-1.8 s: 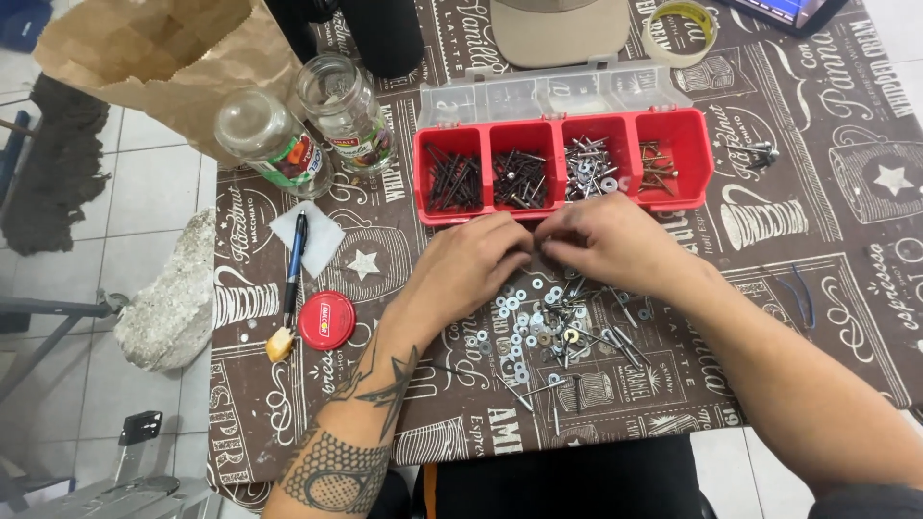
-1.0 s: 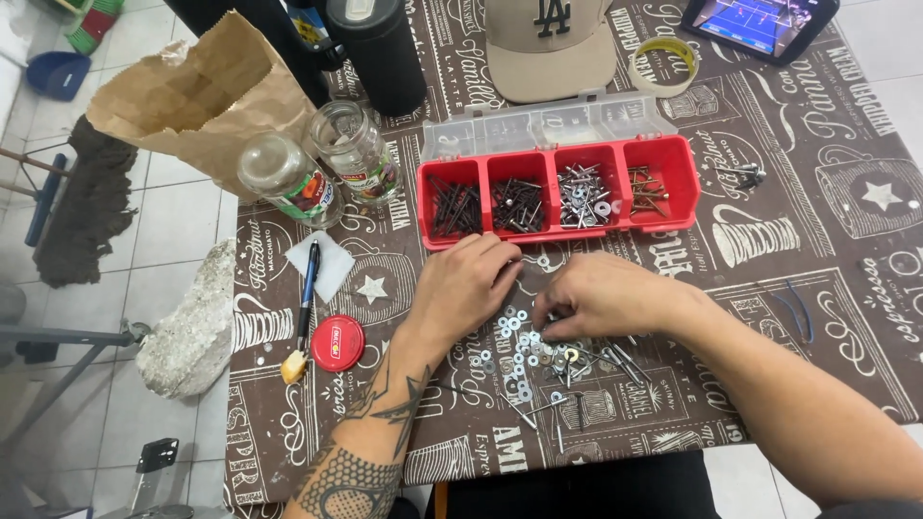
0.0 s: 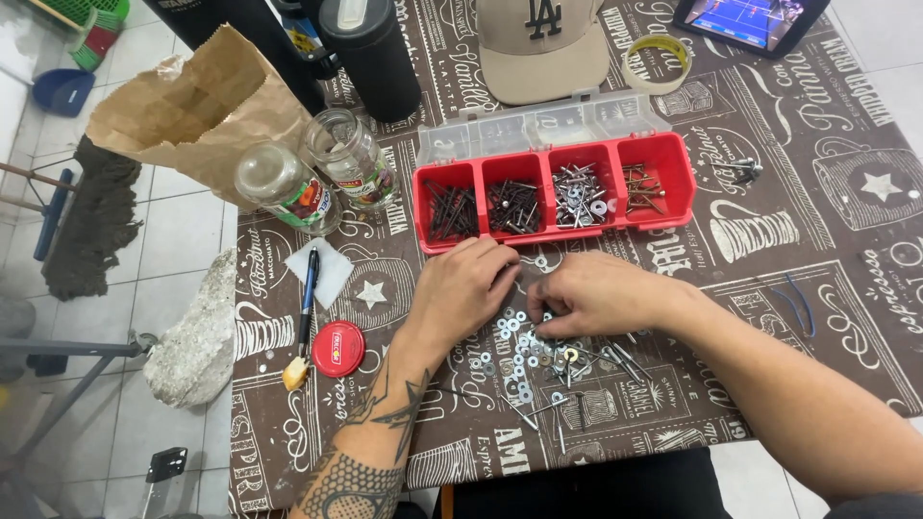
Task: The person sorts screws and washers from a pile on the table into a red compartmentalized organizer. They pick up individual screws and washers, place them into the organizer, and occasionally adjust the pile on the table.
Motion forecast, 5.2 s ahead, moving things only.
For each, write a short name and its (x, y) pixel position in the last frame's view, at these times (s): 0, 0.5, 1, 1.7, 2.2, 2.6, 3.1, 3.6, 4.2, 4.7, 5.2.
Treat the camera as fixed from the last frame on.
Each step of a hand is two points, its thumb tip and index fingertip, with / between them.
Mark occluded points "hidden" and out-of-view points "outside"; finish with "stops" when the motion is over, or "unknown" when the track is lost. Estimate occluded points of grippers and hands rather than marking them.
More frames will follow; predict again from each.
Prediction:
small brass screw: hidden hidden hidden hidden hidden hidden (533, 295) (536, 251) (600, 173) (672, 118) hidden
left hand: (516, 269)/(514, 265) (516, 270)/(514, 267) (517, 271)/(514, 267) (517, 272)/(515, 266) (517, 272)/(514, 267) (515, 271)/(514, 268) (516, 270)/(516, 265) (533, 272)/(534, 262) (537, 274)/(536, 270) (514, 264)/(517, 279) (506, 265)/(519, 281)
right hand: (534, 336)/(564, 327) (537, 338)/(566, 326) (536, 334)/(553, 325) (539, 337)/(560, 327) (542, 335)/(556, 325) (542, 329)/(545, 315) (539, 307)/(536, 299) (547, 259)/(533, 245) (616, 182)/(602, 175) (682, 108)/(677, 104) (659, 164)/(666, 171)

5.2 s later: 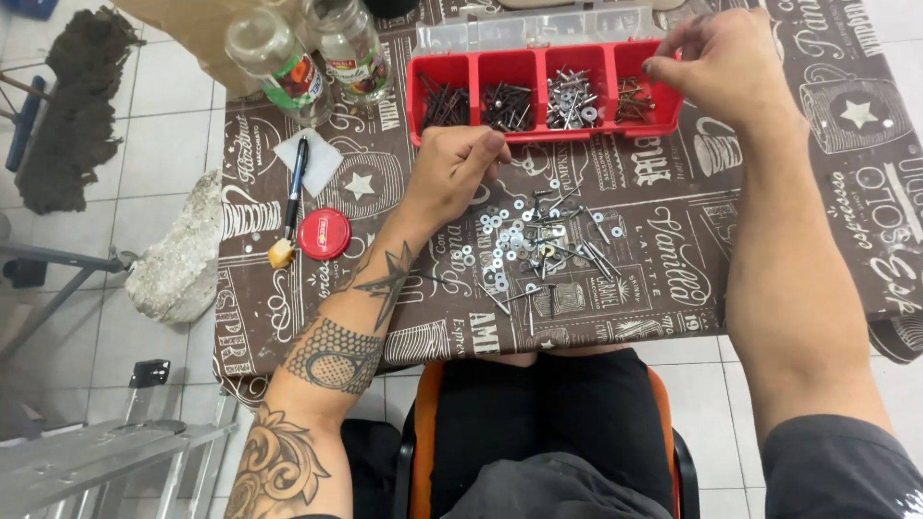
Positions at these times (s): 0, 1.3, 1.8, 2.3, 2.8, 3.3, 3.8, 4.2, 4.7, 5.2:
small silver screw: hidden (565, 190) (578, 77) hidden hidden hidden hidden hidden hidden hidden
thin silver screw: hidden hidden hidden (520, 144) (514, 140) (577, 71) hidden hidden hidden hidden
small metal screw: hidden hidden hidden hidden hidden hidden hidden hidden (506, 151) (538, 125)
left hand: (498, 134)/(509, 168) (520, 168)/(507, 177) (526, 168)/(506, 181) (520, 152)/(524, 154) (507, 150)/(507, 142) (500, 129)/(497, 136) (467, 141)/(451, 156) (468, 171)/(468, 168) (500, 164)/(499, 158) (512, 165)/(512, 159)
right hand: (657, 67)/(662, 75) (584, 209)/(582, 200) (581, 99)/(582, 90) (532, 146)/(524, 112) (532, 145)/(527, 135) (583, 79)/(586, 61) (556, 123)/(550, 95) (554, 127)/(548, 98) (518, 160)/(513, 152) (546, 130)/(540, 117)

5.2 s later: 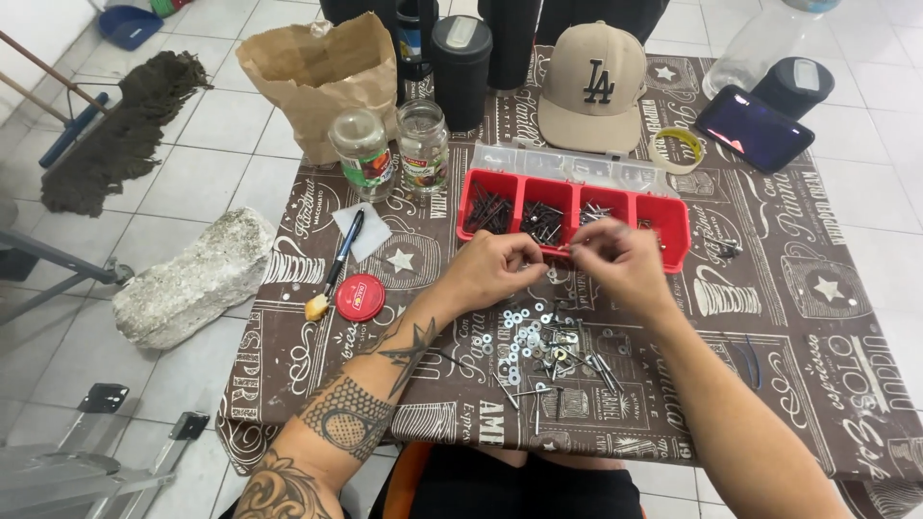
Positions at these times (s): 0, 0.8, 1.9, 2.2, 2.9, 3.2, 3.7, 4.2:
short metal screw: hidden hidden (552, 267) (548, 271) (550, 266) (561, 251) (578, 238) (622, 209)
left hand: (541, 277)/(541, 271) (559, 352)/(566, 343) (545, 283)/(559, 246) (547, 285)/(558, 243) (541, 280)/(558, 248) (544, 268)/(555, 250) (549, 268)/(554, 241) (548, 257)/(553, 247)
right hand: (573, 254)/(570, 242) (624, 218)/(629, 205) (558, 267)/(551, 258) (549, 278)/(545, 269) (552, 275)/(547, 267) (563, 260)/(559, 252) (582, 239)/(581, 232) (627, 215)/(620, 210)

